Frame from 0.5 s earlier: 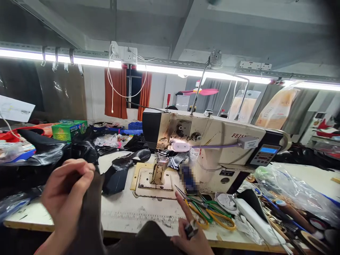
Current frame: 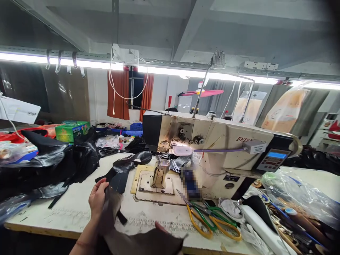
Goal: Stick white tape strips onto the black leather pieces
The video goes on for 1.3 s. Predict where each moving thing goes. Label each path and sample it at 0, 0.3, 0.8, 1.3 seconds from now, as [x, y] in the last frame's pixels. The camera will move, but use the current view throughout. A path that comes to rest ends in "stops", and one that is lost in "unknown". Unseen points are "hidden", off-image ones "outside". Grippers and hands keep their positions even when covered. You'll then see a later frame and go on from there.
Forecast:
black leather piece: [135, 242] [119, 224] [144, 199] [146, 189]
small black thread snips: [179, 228] [172, 221] [176, 186] [167, 178]

